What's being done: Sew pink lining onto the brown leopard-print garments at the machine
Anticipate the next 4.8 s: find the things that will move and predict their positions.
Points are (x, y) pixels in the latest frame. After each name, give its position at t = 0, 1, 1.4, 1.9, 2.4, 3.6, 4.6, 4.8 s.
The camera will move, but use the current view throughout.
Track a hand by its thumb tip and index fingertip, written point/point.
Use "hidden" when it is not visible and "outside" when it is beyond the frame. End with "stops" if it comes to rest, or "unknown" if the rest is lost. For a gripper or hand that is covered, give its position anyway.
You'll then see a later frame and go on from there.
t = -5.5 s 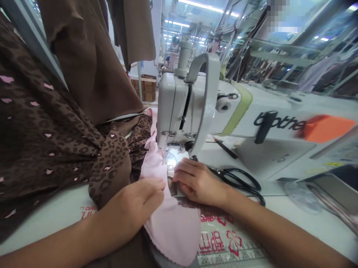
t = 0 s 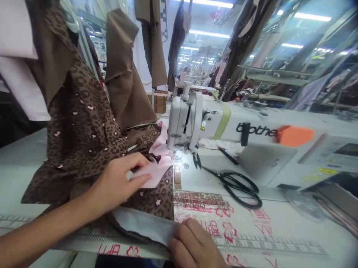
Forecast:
brown leopard-print garment with pink lining: (137, 182) (151, 165) (153, 173) (153, 164) (154, 169) (151, 164) (144, 160) (143, 159)
left hand: (151, 178)/(148, 177) (163, 190)/(174, 186) (173, 198)/(181, 197) (169, 192)/(179, 188) (168, 194)/(180, 194) (173, 189)/(179, 187) (166, 185)/(166, 187) (171, 188)/(168, 175)
right hand: (175, 239)/(170, 247) (170, 236)/(170, 248) (193, 180)/(184, 179) (183, 175)/(175, 175) (183, 173)/(175, 175) (182, 174)/(174, 176) (174, 175)/(173, 179) (175, 173)/(174, 177)

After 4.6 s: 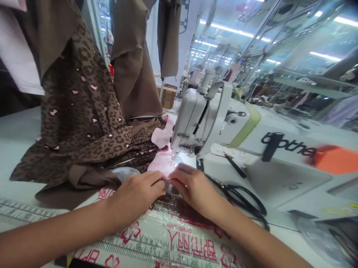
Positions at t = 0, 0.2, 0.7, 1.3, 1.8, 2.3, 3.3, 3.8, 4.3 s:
brown leopard-print garment with pink lining: (140, 156) (140, 155) (141, 161) (140, 159) (142, 156) (145, 154) (144, 140) (146, 140) (141, 137)
left hand: (162, 189)/(161, 191) (167, 191)/(165, 177) (163, 200)/(167, 201) (162, 199)/(169, 198) (163, 186)/(167, 185) (161, 194)/(171, 188) (165, 174)/(175, 173) stops
right hand: (171, 179)/(170, 183) (173, 176)/(171, 181) (173, 191)/(174, 196) (171, 188)/(172, 192) (180, 195)/(171, 195) (183, 192)/(170, 186) (178, 178)/(173, 172) (177, 174)/(174, 173) (177, 174)/(173, 171)

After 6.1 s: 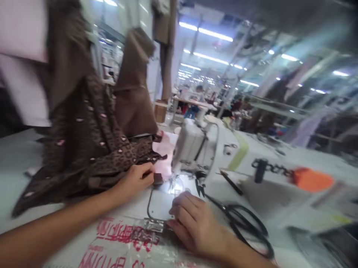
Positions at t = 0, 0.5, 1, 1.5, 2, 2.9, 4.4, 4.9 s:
brown leopard-print garment with pink lining: (131, 156) (101, 183) (102, 183) (140, 183) (120, 186) (110, 253) (118, 240) (124, 238)
left hand: (155, 172)/(155, 179) (103, 186)/(104, 191) (111, 163)/(113, 171) (173, 132)/(170, 130) (147, 146)/(140, 144) (132, 183)/(133, 193) (124, 189)/(125, 184) (131, 179)/(131, 177)
right hand: (174, 217)/(171, 212) (116, 193)/(121, 191) (109, 187)/(105, 190) (93, 223)/(79, 219) (99, 221)/(101, 211) (130, 202)/(142, 207) (157, 199)/(157, 205) (263, 244)/(235, 214)

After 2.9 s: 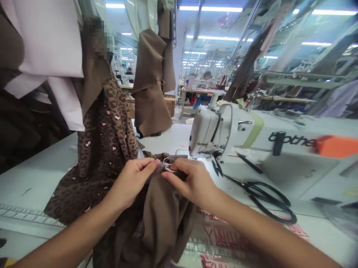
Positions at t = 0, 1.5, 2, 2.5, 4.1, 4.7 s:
brown leopard-print garment with pink lining: (157, 208) (160, 201) (162, 202) (156, 197) (159, 195) (160, 208)
large black scissors: (260, 196) (260, 196) (263, 200) (197, 194) (203, 185) (247, 201)
left hand: (163, 163)/(163, 172) (158, 167)/(156, 165) (160, 161)/(159, 161) (157, 162)/(156, 164) (158, 165)/(159, 167) (158, 172)/(162, 173)
right hand: (164, 176)/(173, 180) (184, 173)/(184, 179) (285, 215)/(255, 191) (183, 216)/(181, 172) (187, 192)/(198, 192) (195, 199)/(191, 187)

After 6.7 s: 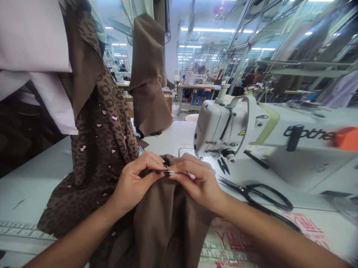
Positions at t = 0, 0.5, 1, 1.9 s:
brown leopard-print garment with pink lining: (167, 212) (168, 215) (169, 210) (83, 230)
left hand: (165, 172)/(165, 176) (163, 168)/(162, 168) (163, 169)/(164, 161) (95, 161)/(106, 150)
right hand: (172, 175)/(167, 175) (175, 171)/(174, 174) (171, 172)/(172, 175) (123, 196)/(129, 200)

